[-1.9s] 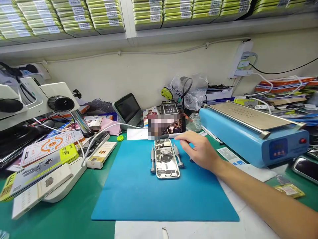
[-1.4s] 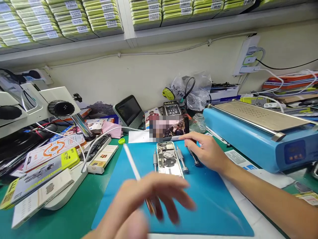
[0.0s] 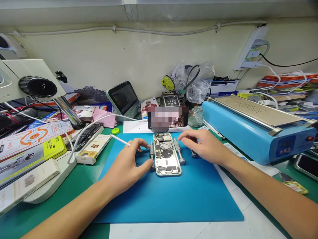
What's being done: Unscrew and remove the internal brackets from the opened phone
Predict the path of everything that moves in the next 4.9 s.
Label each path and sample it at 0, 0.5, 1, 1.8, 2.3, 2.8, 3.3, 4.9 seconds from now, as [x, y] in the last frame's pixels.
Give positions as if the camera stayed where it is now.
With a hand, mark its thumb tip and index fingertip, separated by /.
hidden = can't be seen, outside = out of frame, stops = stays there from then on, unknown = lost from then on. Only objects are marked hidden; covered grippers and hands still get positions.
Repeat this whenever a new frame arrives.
gray precision screwdriver: [178, 149] [178, 149] [177, 148] [178, 147] [185, 145] [183, 141] [175, 152] hidden
slim white cigarette: [123, 141] [123, 142] [125, 142] [124, 142] [124, 142] [132, 142] [136, 143] [134, 147]
left hand: [151, 157]/[149, 149] [152, 158]/[149, 147] [153, 160]/[152, 147] [153, 161]/[152, 147] [154, 159]/[152, 147] [161, 161]/[158, 144] [164, 171]/[160, 146] [164, 171]/[161, 148]
right hand: [182, 138]/[178, 142] [181, 144]/[177, 149] [180, 158]/[182, 162] [182, 157]/[180, 158] [187, 135]/[181, 134] [183, 137]/[178, 128] [176, 156]/[169, 144] unknown

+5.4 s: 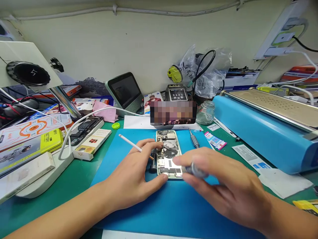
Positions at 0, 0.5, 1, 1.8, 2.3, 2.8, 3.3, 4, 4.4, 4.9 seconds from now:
gray precision screwdriver: [193, 170] [179, 150] [174, 150] [171, 151] [172, 150] [171, 151] [173, 153] [174, 154] [170, 151] [170, 151]
slim white cigarette: [133, 145] [134, 144] [134, 144] [138, 143] [140, 145] [140, 145] [138, 121] [135, 139] [140, 137] [141, 138]
left hand: [164, 175]/[164, 149] [164, 176]/[164, 149] [164, 174]/[164, 148] [163, 173]/[164, 159] [162, 175]/[167, 165] [163, 177]/[168, 166] [161, 140]/[161, 118] [162, 159]/[169, 147] [160, 164]/[163, 159] [158, 165]/[163, 161]
right hand: [188, 175]/[182, 163] [176, 156]/[178, 136] [175, 158]/[174, 138] [170, 159]/[167, 141] [169, 158]/[166, 142] [171, 158]/[165, 142] [170, 161]/[168, 147] [170, 163]/[171, 147] [172, 158]/[166, 140] [171, 158]/[168, 137]

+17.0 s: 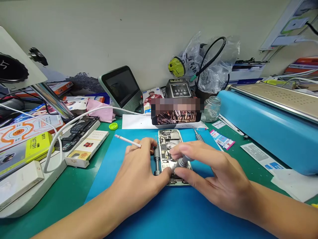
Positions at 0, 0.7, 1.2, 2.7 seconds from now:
gray precision screwdriver: [182, 162] [183, 159] [184, 156] [200, 156]
right hand: [181, 171]/[177, 151] [181, 166]/[181, 140] [183, 163]/[184, 135] [195, 164]/[198, 137]

